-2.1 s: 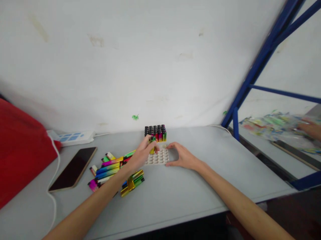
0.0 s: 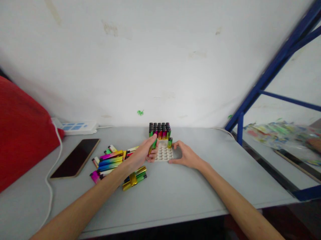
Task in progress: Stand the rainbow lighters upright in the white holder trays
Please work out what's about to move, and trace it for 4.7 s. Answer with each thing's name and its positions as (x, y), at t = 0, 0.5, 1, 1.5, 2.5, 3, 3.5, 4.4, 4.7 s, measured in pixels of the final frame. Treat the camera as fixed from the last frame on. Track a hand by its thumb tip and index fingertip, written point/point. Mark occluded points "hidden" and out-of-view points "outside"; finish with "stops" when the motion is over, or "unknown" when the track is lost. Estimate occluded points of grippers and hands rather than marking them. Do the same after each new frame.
green and gold lighter: (154, 143) (153, 145) (169, 146) stops
silver and gold lighter: hidden hidden hidden hidden (138, 140) (148, 148) (146, 147) (170, 147) (170, 147)
left hand: (158, 135)/(158, 146) (157, 138)/(157, 147) (172, 143)/(171, 141) (173, 146)/(175, 141) (138, 128)/(137, 129) (150, 136)/(152, 150) (149, 140)/(146, 150) (172, 146)/(174, 145) (173, 148)/(176, 138)

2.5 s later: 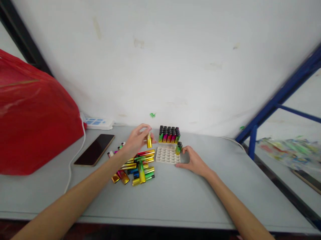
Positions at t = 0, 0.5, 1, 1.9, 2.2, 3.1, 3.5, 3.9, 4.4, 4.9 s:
silver and gold lighter: (149, 140) (158, 149) (155, 147) (178, 151) stops
red and gold lighter: (145, 153) (145, 153) (145, 153) (145, 153) (145, 153) (156, 136) (159, 149) (156, 150) (159, 151) (178, 154)
left hand: (152, 129)/(150, 130) (162, 138)/(162, 151) (159, 141)/(157, 151) (181, 150)/(182, 149) (182, 152)/(185, 143) (159, 138)/(157, 139) (165, 141)/(164, 148) (159, 143)/(158, 152) (164, 144)/(164, 148) (183, 155)/(184, 153)

